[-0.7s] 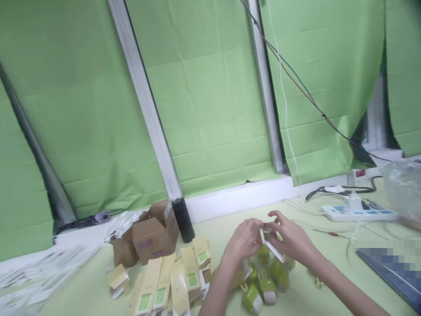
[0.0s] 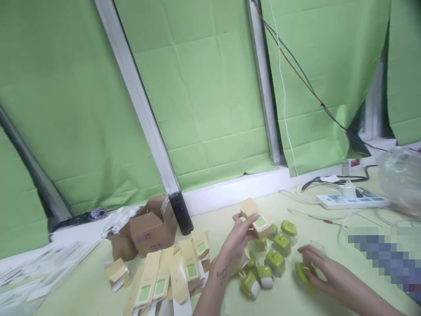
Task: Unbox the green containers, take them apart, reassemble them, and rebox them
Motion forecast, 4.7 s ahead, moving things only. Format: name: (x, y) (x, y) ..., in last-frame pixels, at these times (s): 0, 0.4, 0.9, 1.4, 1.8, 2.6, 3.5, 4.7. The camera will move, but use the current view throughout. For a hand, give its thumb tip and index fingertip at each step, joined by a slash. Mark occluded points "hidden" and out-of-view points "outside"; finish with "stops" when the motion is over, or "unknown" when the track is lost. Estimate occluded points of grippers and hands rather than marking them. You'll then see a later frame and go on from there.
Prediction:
small tan product box: (255, 217) (267, 233) (238, 214) (223, 226) (211, 235) (213, 239) stops
green container with loop: (305, 274) (312, 290) (312, 290) (312, 290) (312, 290) (312, 290) (302, 254) outside
green container with loop: hidden hidden hidden hidden hidden hidden (284, 241) (336, 251)
clear plastic cover: hidden hidden hidden hidden hidden hidden (290, 265) (284, 282)
left hand: (258, 215)/(248, 214) (268, 226)/(270, 229) (238, 213)/(244, 217) unknown
right hand: (306, 264)/(304, 262) (283, 252)/(272, 238) (260, 231)/(243, 231) (202, 237)/(202, 230) (220, 235)/(219, 231) (297, 299)/(306, 315) (309, 254)/(307, 259) (321, 238)/(324, 241)

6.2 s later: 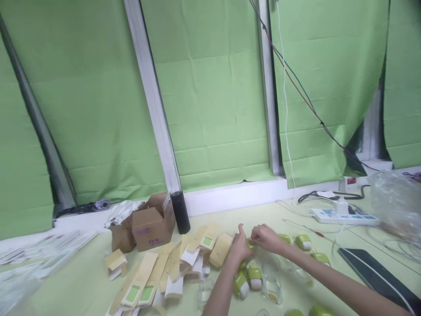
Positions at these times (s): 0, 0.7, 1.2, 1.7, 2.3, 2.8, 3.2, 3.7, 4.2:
green container with loop: (241, 284) (241, 284) (241, 284) (241, 284) (243, 283) (238, 270) (249, 290) (242, 285) (249, 296)
green container with loop: hidden hidden hidden (245, 255) (262, 257) stops
small red-handled screwdriver: (318, 233) (318, 233) (318, 233) (318, 233) (306, 236) (296, 239) (289, 240) (263, 289) (269, 299)
white rounded insert: hidden hidden hidden hidden hidden hidden (254, 299) (249, 291) hidden
right hand: (252, 240)/(252, 236) (262, 229)/(261, 224) (269, 224)/(267, 219) (240, 248)/(238, 243) (291, 225)/(289, 219) (310, 231)/(310, 225) (293, 245)/(287, 242) (265, 288)/(270, 314) (269, 295)/outside

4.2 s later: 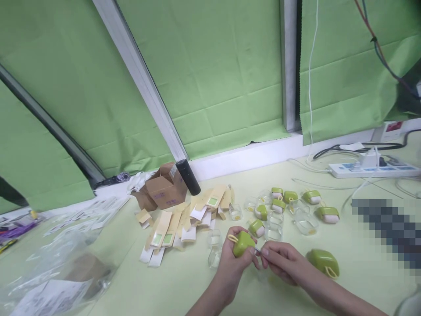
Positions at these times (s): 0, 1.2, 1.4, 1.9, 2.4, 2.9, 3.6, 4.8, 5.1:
green container with loop: (244, 245) (225, 229) (229, 232) (241, 236) (248, 238) (242, 243) (237, 261) stops
green container with loop: (257, 229) (257, 229) (257, 229) (257, 229) (257, 229) (257, 229) (257, 229) (237, 222) (238, 223)
small red-handled screwdriver: (259, 253) (248, 231) (250, 226) (253, 231) (256, 236) (271, 254) hidden (250, 220) (249, 219)
pale pink rounded insert: hidden hidden hidden hidden hidden (259, 233) (260, 232) (242, 226) (244, 223)
left hand: (257, 249)/(246, 236) (225, 221)/(230, 226) (219, 221)/(230, 227) (236, 227)/(248, 229) (244, 232)/(237, 220) (250, 253)/(247, 235) (258, 240)/(266, 224) (244, 221)/(233, 212) (247, 224)/(237, 216)
right hand: (261, 247)/(266, 268) (242, 238)/(242, 231) (245, 229)/(247, 233) (245, 234)/(255, 246) (251, 236)/(261, 247) (267, 265)/(288, 262) unknown

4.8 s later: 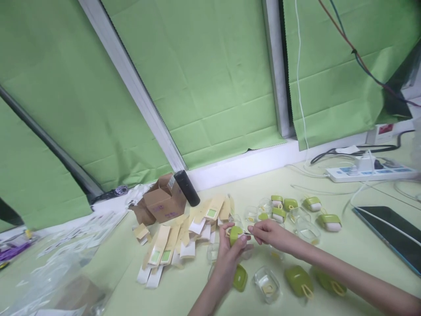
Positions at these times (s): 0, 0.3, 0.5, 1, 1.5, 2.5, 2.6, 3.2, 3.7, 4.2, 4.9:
green container with loop: (299, 281) (299, 281) (299, 281) (299, 281) (299, 281) (299, 281) (299, 281) (298, 271) (292, 251) (242, 232) (237, 234)
green container with loop: (237, 235) (238, 237) (239, 240) (234, 234) (246, 242) (248, 243) (236, 241) (242, 236) stops
small red-handled screwdriver: (249, 233) (247, 233) (248, 235) hidden hidden (260, 237) hidden hidden hidden (256, 229) hidden
pale pink rounded insert: (241, 241) (244, 237) (245, 234) (249, 229) hidden hidden (249, 248) stops
left hand: (243, 235)/(233, 225) (247, 237)/(237, 229) (249, 241)/(238, 230) (234, 224)/(229, 223) (238, 227)/(252, 228) (243, 230)/(243, 223) (241, 228)/(239, 221) (295, 276)/(305, 274) (290, 254)/(284, 236) (235, 227)/(243, 225) (250, 243)/(240, 227)
right hand: (246, 228)/(261, 245) (245, 230)/(262, 247) (245, 234)/(266, 250) (245, 237)/(248, 236) (252, 236)/(254, 239) (250, 237)/(262, 242) (255, 248)/(269, 246) (303, 287)/(318, 283) (280, 280)/(291, 282) (254, 228)/(264, 242) (244, 240)/(254, 255)

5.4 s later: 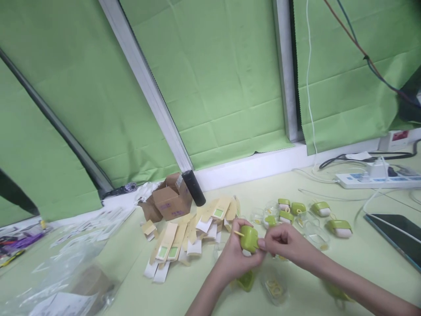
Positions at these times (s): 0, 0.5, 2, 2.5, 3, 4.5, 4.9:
green container with loop: (337, 291) (337, 291) (337, 291) (337, 291) hidden (257, 250) (261, 252)
green container with loop: (249, 239) (273, 276) (248, 252) (253, 257) (245, 246) hidden hidden
small red-handled screwdriver: hidden hidden (259, 247) (264, 259) (285, 265) (270, 261) hidden
left hand: (263, 251)/(252, 233) (262, 230)/(255, 220) (239, 243)/(252, 243) unknown
right hand: (258, 246)/(274, 263) (287, 238)/(291, 239) (262, 246)/(267, 253) (256, 259)/(264, 263) (273, 270)/(283, 270) (268, 258)/(282, 287) (271, 256)/(283, 284)

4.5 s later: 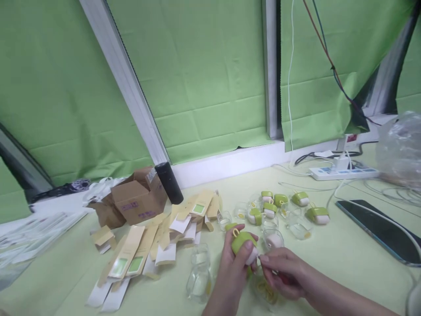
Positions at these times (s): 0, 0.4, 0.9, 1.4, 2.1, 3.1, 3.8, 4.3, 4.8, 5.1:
green container with loop: (244, 247) (248, 249) (255, 251) (254, 250) (231, 234) (258, 248) (263, 249) (237, 239) (237, 240) hidden
green container with loop: (255, 216) (255, 216) (255, 216) (255, 216) (255, 216) (255, 216) (255, 216) (255, 216) (252, 211) (238, 231)
small red-handled screwdriver: (261, 257) hidden hidden hidden (293, 230) hidden hidden (284, 267) (320, 244) (267, 233)
pale pink rounded insert: (251, 255) (257, 258) hidden hidden (290, 231) hidden hidden hidden hidden hidden
left hand: (248, 239)/(242, 229) (256, 246)/(246, 237) (269, 255)/(252, 239) (270, 259)/(251, 236) (228, 226)/(231, 221) unknown
right hand: (259, 255)/(276, 288) (262, 251)/(277, 283) (268, 250)/(286, 281) (263, 247)/(263, 256) (287, 237)/(289, 233) (264, 245)/(269, 257) (264, 256)/(281, 257) (282, 270)/(283, 276) (289, 209)/(291, 231) (270, 229)/(270, 249)

